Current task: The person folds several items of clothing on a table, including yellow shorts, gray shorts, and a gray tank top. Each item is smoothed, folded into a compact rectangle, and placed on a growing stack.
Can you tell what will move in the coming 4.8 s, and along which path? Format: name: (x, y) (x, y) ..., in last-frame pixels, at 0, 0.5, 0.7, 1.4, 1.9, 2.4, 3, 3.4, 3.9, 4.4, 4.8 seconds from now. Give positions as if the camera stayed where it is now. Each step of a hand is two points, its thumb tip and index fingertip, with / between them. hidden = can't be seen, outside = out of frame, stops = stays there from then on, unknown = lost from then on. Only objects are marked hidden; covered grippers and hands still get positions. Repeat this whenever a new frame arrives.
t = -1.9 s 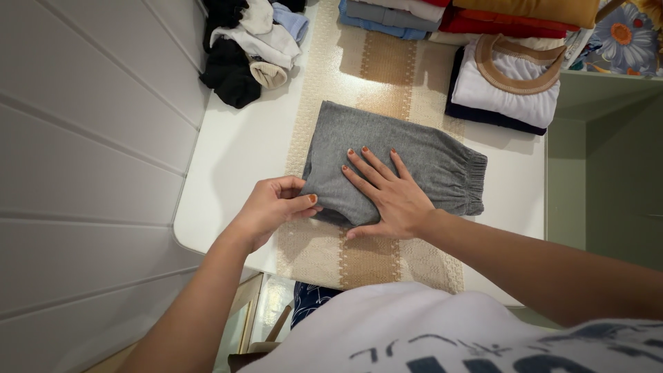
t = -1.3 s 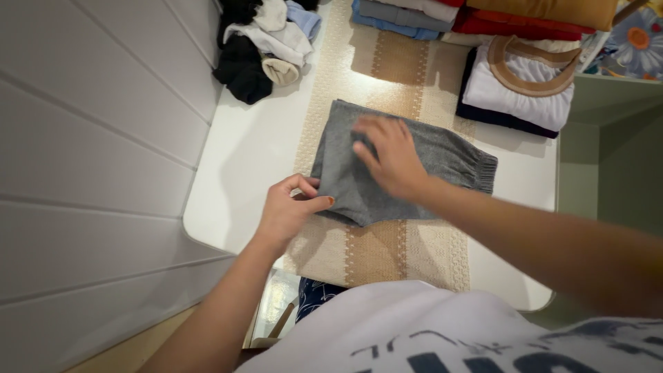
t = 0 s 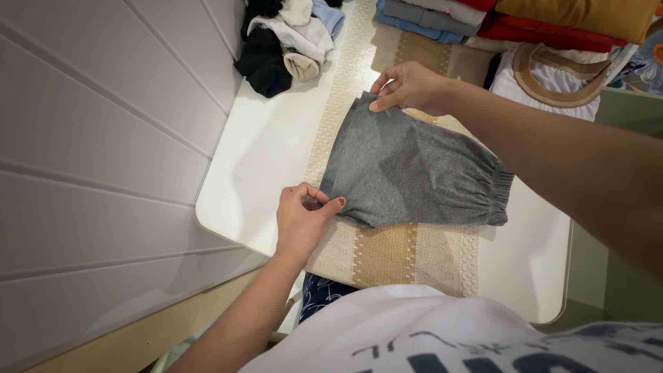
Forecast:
dark gray shorts: (409, 171) (407, 169) (407, 172) (414, 174) (411, 178) (398, 175) (359, 169) (366, 164) (366, 164) (378, 156) (384, 148)
left hand: (344, 202)/(325, 207) (333, 199)/(318, 206) (331, 197)/(314, 198) (403, 166)/(395, 125) (424, 177)/(435, 149) (485, 160)/(454, 170) (350, 154)/(328, 140) (384, 158)/(366, 118) (375, 168)/(355, 129) (359, 150)/(336, 136) (366, 135)/(323, 123)
right hand: (373, 109)/(375, 95) (368, 112)/(373, 90) (365, 99)/(371, 86) (437, 176)/(453, 141) (483, 185)/(513, 183) (474, 166)/(475, 170) (425, 148)/(425, 147) (380, 155)/(372, 118) (364, 160)/(367, 122) (378, 145)/(403, 115) (400, 133)/(428, 133)

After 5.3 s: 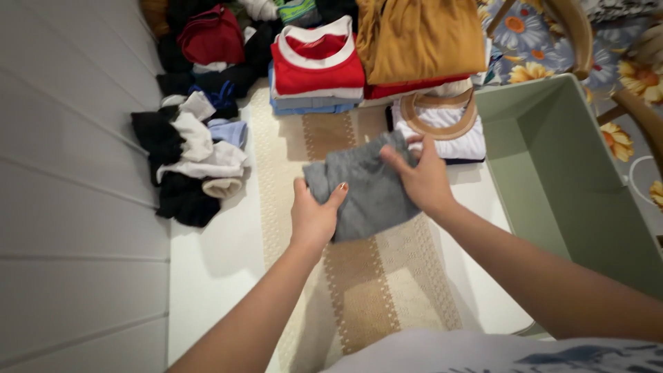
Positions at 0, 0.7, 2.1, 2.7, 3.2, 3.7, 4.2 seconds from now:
dark gray shorts: (365, 189) (413, 4) (406, 26) stops
left hand: (344, 186)/(318, 183) (382, 12)/outside (240, 154)/(232, 137) (281, 127)/(278, 112) (307, 116)/(304, 106) (301, 172)/(295, 135) (296, 165)/(299, 140)
right hand: (387, 153)/(407, 145) outside (248, 131)/(236, 119) (286, 122)/(280, 111) (316, 114)/(310, 103) (320, 93)/(315, 84) (302, 11)/(299, 6)

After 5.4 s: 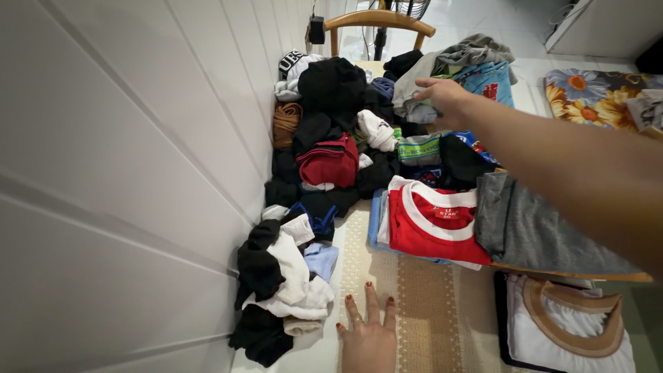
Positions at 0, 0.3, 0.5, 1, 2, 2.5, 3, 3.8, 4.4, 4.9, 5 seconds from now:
gray tank top with black trim: (414, 88) (417, 96) (391, 103) (412, 136) (375, 97) (303, 279) (292, 325) outside outside outside outside
bundle of gray, green and blue clothes: (474, 70) (478, 74) (472, 80) (476, 107) (398, 119) (304, 270) outside stops
gray briefs with green striped waistband: (420, 150) (420, 150) (420, 150) (420, 150) (420, 150) (420, 150) (420, 150) (420, 150) (420, 150) (420, 150) (392, 313)
left hand: (386, 326)/(389, 300) (386, 328)/(389, 303) (384, 332)/(387, 303) (384, 332)/(390, 304) (385, 342)/(394, 305) (388, 363)/(396, 324) outside/(378, 356) outside outside outside outside
right hand: (415, 99)/(415, 85) (418, 71)/(420, 77) (394, 78)/(392, 75) (421, 132)/(480, 90) (401, 85)/(423, 43) (327, 277)/(348, 209) (367, 319)/(383, 247) outside/(374, 356) outside/(379, 364) outside outside

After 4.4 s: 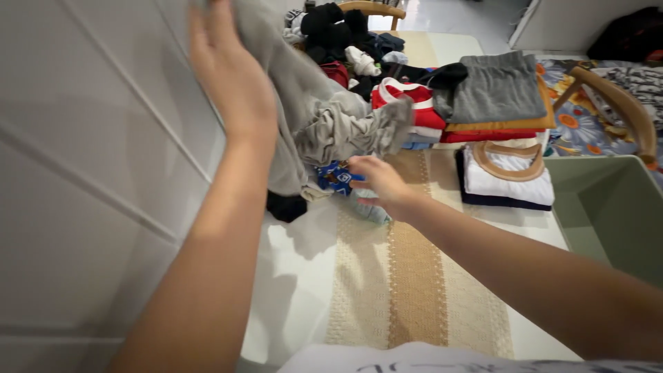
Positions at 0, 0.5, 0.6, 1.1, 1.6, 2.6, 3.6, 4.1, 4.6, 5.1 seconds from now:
gray tank top with black trim: (282, 88) (381, 260) (381, 260) (381, 260) (381, 260) (420, 261) (438, 267) (437, 273) (444, 281) (445, 229)
bundle of gray, green and blue clothes: (344, 130) (344, 130) (344, 130) (335, 116) (323, 110) (333, 128) stops
gray briefs with green striped waistband: (369, 207) (369, 207) (374, 200) (341, 176) (324, 173) (333, 200) (297, 89) (290, 99) stops
left hand: (218, 8)/outside (368, 194)/(376, 186) (366, 216)/(378, 195) (333, 181)/(328, 170) (315, 149)/(319, 129) (340, 222)/(327, 195) (314, 107)/(280, 76) (346, 320)/(343, 302) (322, 287)/(323, 284) (327, 220)/(330, 211)
right hand: (350, 160)/(348, 158) (412, 228)/(410, 217) (418, 225)/(422, 205) (369, 173)/(362, 125) (354, 160)/(350, 117) (497, 249)/(519, 228) (488, 250)/(484, 240) (516, 281)/(511, 269) (538, 279)/(539, 275) (512, 255)/(517, 248)

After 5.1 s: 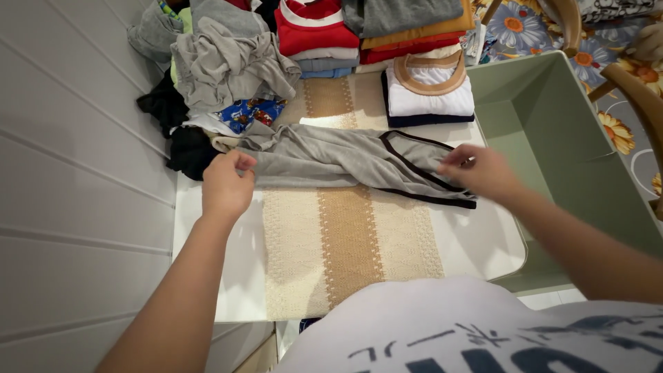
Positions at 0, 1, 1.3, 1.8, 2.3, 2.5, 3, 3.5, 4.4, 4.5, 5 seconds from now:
gray tank top with black trim: (350, 161) (350, 224) (349, 220) (347, 189) (351, 219) (352, 220) (346, 224) (342, 218) (331, 207) (325, 197) (295, 112)
left hand: (248, 171)/(250, 162) (240, 233)/(227, 231) (251, 213)/(241, 211) (235, 172)/(218, 168) (240, 204)/(224, 204) (248, 193)/(231, 194) (244, 201)/(221, 200) (223, 181)/(216, 162) (183, 129)/(181, 129) (163, 109)/(160, 111) (22, 95)/(36, 109)
right hand: (440, 172)/(447, 165) (465, 178)/(486, 165) (483, 147)/(481, 154) (461, 137)/(467, 132) (454, 162)/(460, 162) (392, 156)/(394, 150) (373, 171)/(378, 160) (388, 151)/(382, 137) (409, 173)/(409, 162) (422, 170)/(422, 153) (485, 85)/(507, 75)

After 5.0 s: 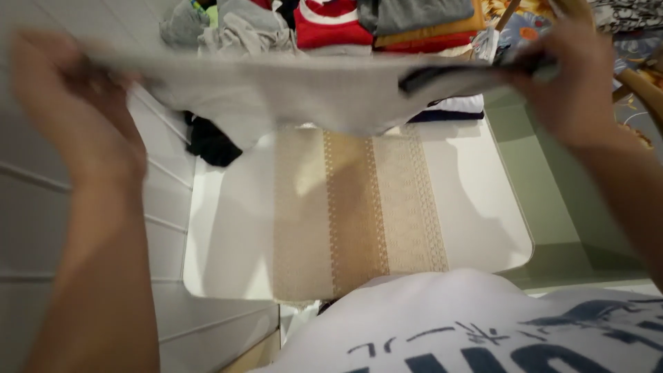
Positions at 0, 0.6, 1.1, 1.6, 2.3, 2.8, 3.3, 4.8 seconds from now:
gray tank top with black trim: (316, 93) (353, 191) (350, 176) (350, 170) (350, 178) (353, 193) (353, 196) (347, 191)
left hand: (70, 61)/(82, 75) (223, 238)/(228, 246) (241, 190)/(237, 198) (224, 204)/(219, 204) (226, 205)/(230, 214) (234, 233)/(236, 243) (253, 217)/(247, 199) (401, 233)/(408, 198)
right hand: (503, 79)/(526, 70) (490, 216)/(483, 212) (476, 175)/(482, 183) (506, 179)/(500, 176) (501, 181)/(499, 182) (510, 213)/(506, 207) (422, 192)/(426, 188) (506, 211)/(520, 204)

